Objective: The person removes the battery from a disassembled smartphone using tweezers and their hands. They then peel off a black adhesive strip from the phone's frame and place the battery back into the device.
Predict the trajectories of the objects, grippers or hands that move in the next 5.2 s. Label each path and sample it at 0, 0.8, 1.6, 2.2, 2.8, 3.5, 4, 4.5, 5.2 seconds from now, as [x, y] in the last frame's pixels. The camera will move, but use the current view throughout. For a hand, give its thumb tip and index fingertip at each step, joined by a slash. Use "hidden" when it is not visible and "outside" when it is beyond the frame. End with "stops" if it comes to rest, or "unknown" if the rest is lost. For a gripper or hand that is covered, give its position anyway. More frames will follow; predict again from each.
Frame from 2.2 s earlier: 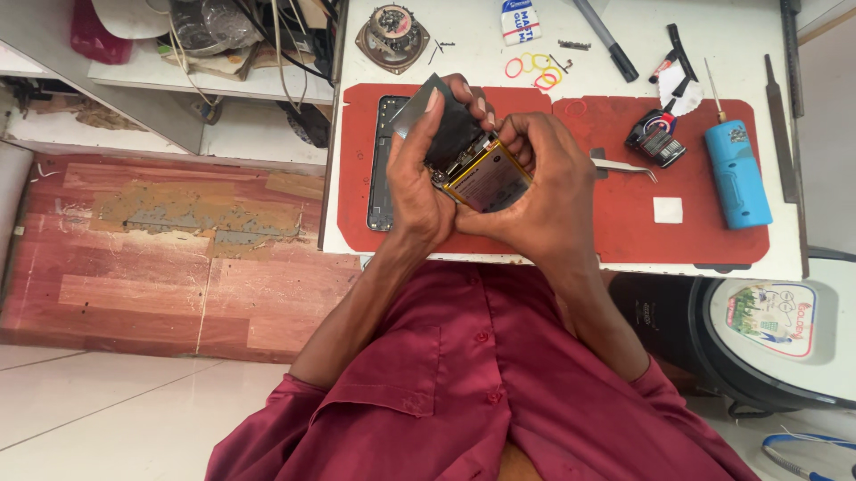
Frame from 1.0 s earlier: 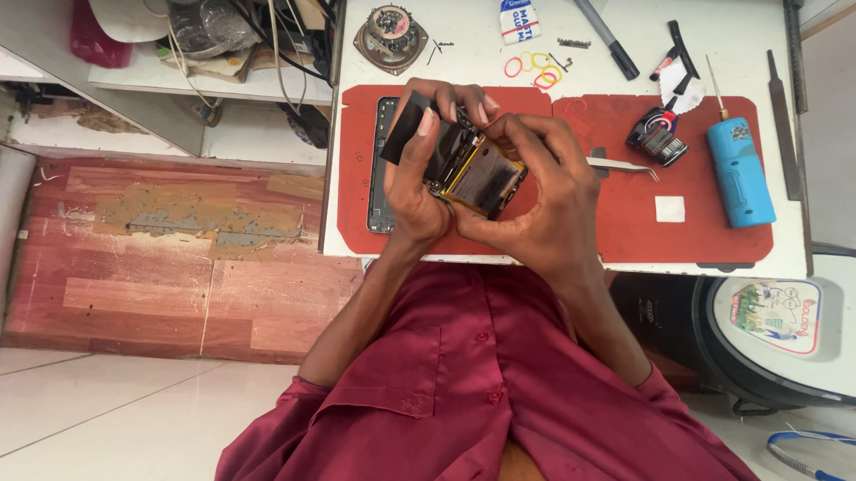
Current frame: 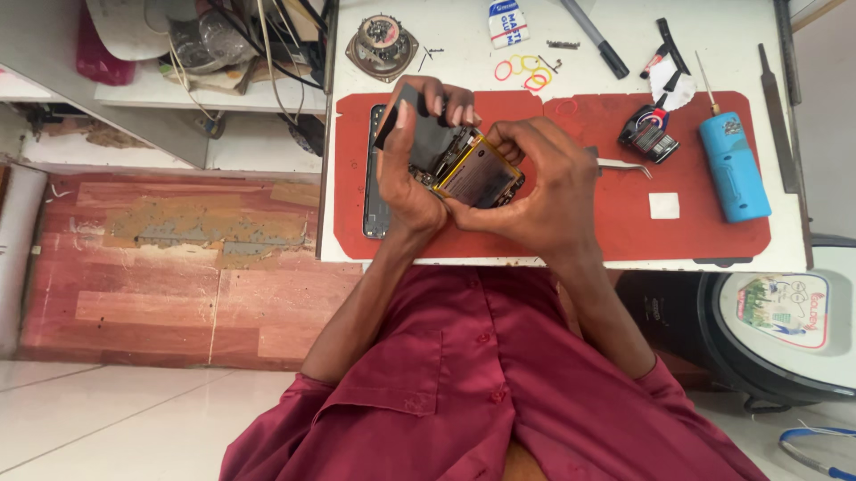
smartphone frame with screen: [455, 158] [455, 163] [454, 163] [445, 154] [350, 141] [252, 173] [277, 173] [275, 174] [361, 191]
yellow-edged phone battery: [480, 176] [478, 180] [479, 181] [497, 208] [502, 231] [523, 147] [586, 142] [511, 139] [513, 152]
left hand: [401, 110]/[432, 113] [405, 113]/[439, 120] [406, 114]/[441, 124] [400, 113]/[426, 111] [240, 127]/[278, 119] [104, 177]/[148, 166] [142, 165]/[189, 159] [137, 167]/[187, 162] [245, 120]/[294, 120]
right hand: [450, 197]/[491, 139] [466, 203]/[497, 145] [464, 204]/[506, 157] [471, 208]/[487, 150] [497, 216]/[490, 199] [517, 156]/[537, 146] [567, 135]/[583, 133] [512, 150]/[522, 138] [547, 156]/[541, 152]

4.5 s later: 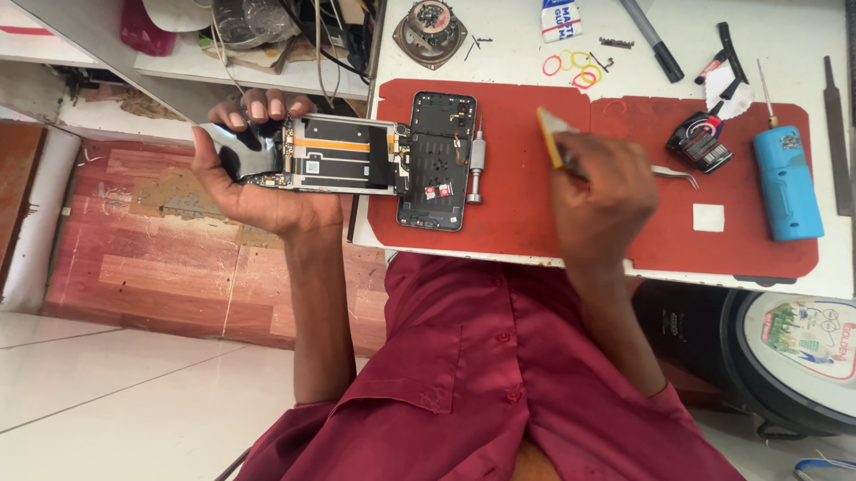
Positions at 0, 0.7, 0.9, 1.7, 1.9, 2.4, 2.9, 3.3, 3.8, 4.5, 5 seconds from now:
smartphone frame with screen: [317, 154] [401, 178] [475, 195] [520, 168] [521, 167] [524, 171] [515, 173] [500, 178] [497, 175] [502, 168] [526, 164]
left hand: [188, 134]/[235, 134] [296, 97]/[344, 102] [432, 73]/[490, 94] [504, 219]/[492, 184] [504, 203]/[503, 157] [502, 160]/[507, 123] [491, 152]/[491, 134] [469, 163]/[481, 145] [467, 169]/[478, 153] [462, 161]/[478, 153] [498, 162]/[513, 148]
right hand: [554, 151]/[566, 140] [591, 160]/[584, 156] [531, 206]/[515, 191] [535, 229]/[536, 155] [540, 226]/[538, 155] [550, 216]/[545, 155] [541, 203]/[534, 160] [521, 201]/[521, 165] [522, 196]/[524, 162] [524, 183]/[523, 154] [529, 142]/[522, 133]

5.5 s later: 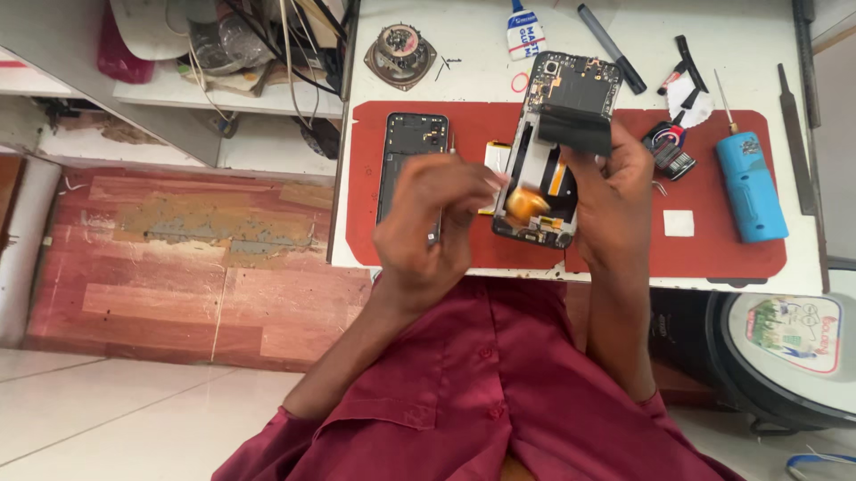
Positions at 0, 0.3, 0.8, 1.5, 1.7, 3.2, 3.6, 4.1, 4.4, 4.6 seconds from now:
smartphone frame with screen: [556, 150] [556, 157] [552, 158] [550, 164] [549, 166] [530, 182] [530, 182] [533, 171] [536, 173] [529, 184]
left hand: [485, 187]/[486, 181] [521, 230]/[493, 212] [522, 226]/[528, 203] [517, 246]/[536, 234] [522, 249]/[533, 230] [503, 258]/[521, 238] [515, 264]/[520, 242] [522, 251]/[520, 229] [493, 205]/[482, 162] [463, 169]/[452, 112]
right hand: [564, 131]/[562, 121] [562, 142]/[556, 129] [563, 143]/[553, 128] [564, 135]/[549, 127] [560, 139]/[548, 132] [535, 155]/[528, 156] [534, 156]/[528, 156] [540, 154]/[532, 140] [546, 162]/[539, 140] [549, 174]/[540, 153]

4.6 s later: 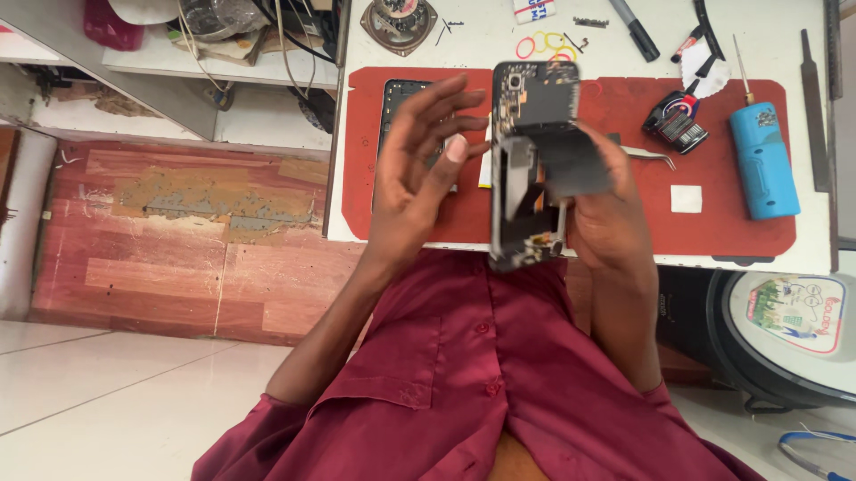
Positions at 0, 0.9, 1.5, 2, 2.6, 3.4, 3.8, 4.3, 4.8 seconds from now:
smartphone frame with screen: [532, 163] [495, 135] [534, 144] [521, 157] [519, 167] [509, 171] [509, 173] stops
metal tweezers: [642, 154] [609, 155] [643, 97] stops
small black pry card: hidden [607, 150] [610, 140] [606, 145] [593, 117] [555, 117] [556, 119] [554, 120] [545, 124]
left hand: [463, 145]/[452, 85] [509, 97]/[483, 61] [494, 112]/[547, 95] [448, 79]/[552, 66] [455, 99]/[542, 93] [441, 104]/[530, 106] [439, 105]/[530, 111] [439, 107]/[515, 102] [440, 116]/[496, 100]
right hand: [554, 152]/[545, 130] [622, 156]/[631, 151] [603, 154]/[635, 152] [601, 153]/[627, 154] [594, 115]/[620, 107] [560, 117]/[572, 99] [561, 119]/[572, 103] [557, 120]/[573, 103] [546, 131]/[559, 127]

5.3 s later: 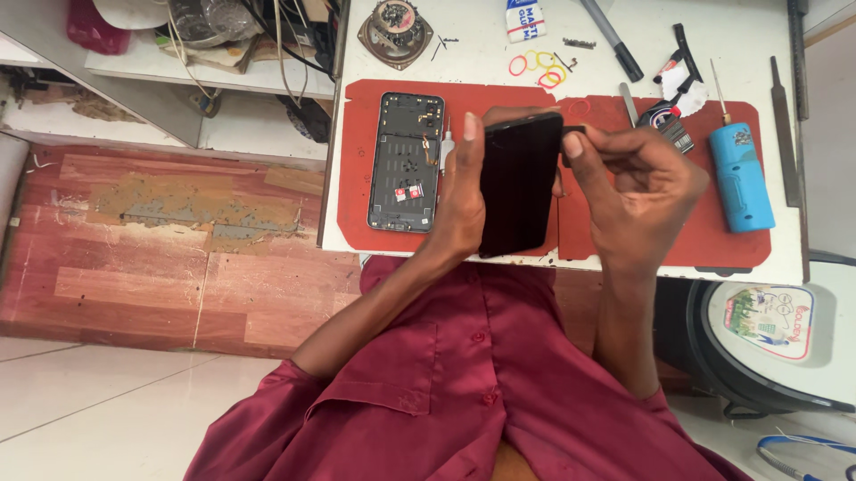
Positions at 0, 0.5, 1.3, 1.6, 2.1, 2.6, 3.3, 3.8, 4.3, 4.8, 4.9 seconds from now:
smartphone frame with screen: [519, 183] [533, 166] [526, 178] [524, 185] [527, 192] [505, 191] [510, 200] [516, 191] [496, 177] [515, 196] [517, 196]
small black pry card: [572, 142] [591, 156] [570, 177] [559, 190] [556, 183] [555, 201] [554, 223] [570, 221] [587, 219] [606, 216] [640, 196]
left hand: [487, 162]/[478, 106] [576, 193]/[528, 127] [560, 191]/[556, 135] [567, 205]/[540, 139] [572, 203]/[547, 146] [536, 172]/[520, 152] [536, 185]/[531, 174] [552, 176]/[535, 139] [508, 152]/[502, 124] [559, 207]/[514, 125] [566, 212]/[506, 124]
right hand: [579, 139]/[589, 138] [599, 156]/[612, 144] [573, 182]/[597, 169] [563, 193]/[583, 184] [551, 196]/[572, 175] [542, 219]/[549, 201] [554, 251]/[553, 237] [548, 250]/[536, 221] [540, 252]/[530, 226] [608, 228]/[626, 201] [640, 211]/[669, 173]

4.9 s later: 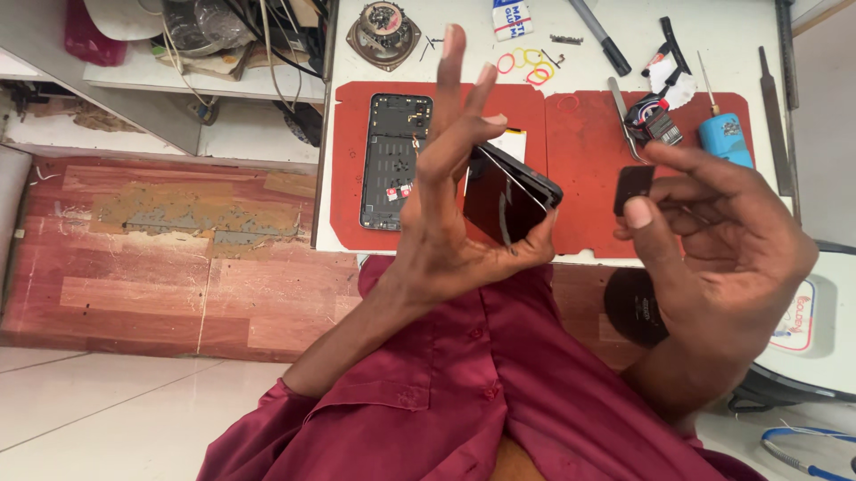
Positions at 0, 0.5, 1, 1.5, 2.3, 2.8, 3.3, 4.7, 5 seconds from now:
smartphone frame with screen: [510, 191] [543, 205] [543, 202] [564, 183] [554, 193] [554, 198] [559, 196] [540, 167] [539, 168]
small black pry card: [633, 188] [559, 185] [539, 176] hidden hidden hidden hidden [594, 163] [589, 161]
left hand: [560, 206]/[495, 119] [592, 244]/[565, 192] [595, 263]/[547, 201] [553, 169]/[590, 144] [578, 194]/[589, 122] [582, 197]/[597, 125] [587, 198]/[597, 130] [571, 179]/[561, 103] [570, 185]/[562, 113]
right hand: [633, 203]/[661, 164] [569, 180]/[590, 160] [551, 177]/[566, 152] [632, 134]/[612, 129] [655, 123]/[623, 127] [651, 141]/[622, 138] [652, 148]/[630, 153] [621, 165]/[635, 148] [587, 180]/[623, 142]

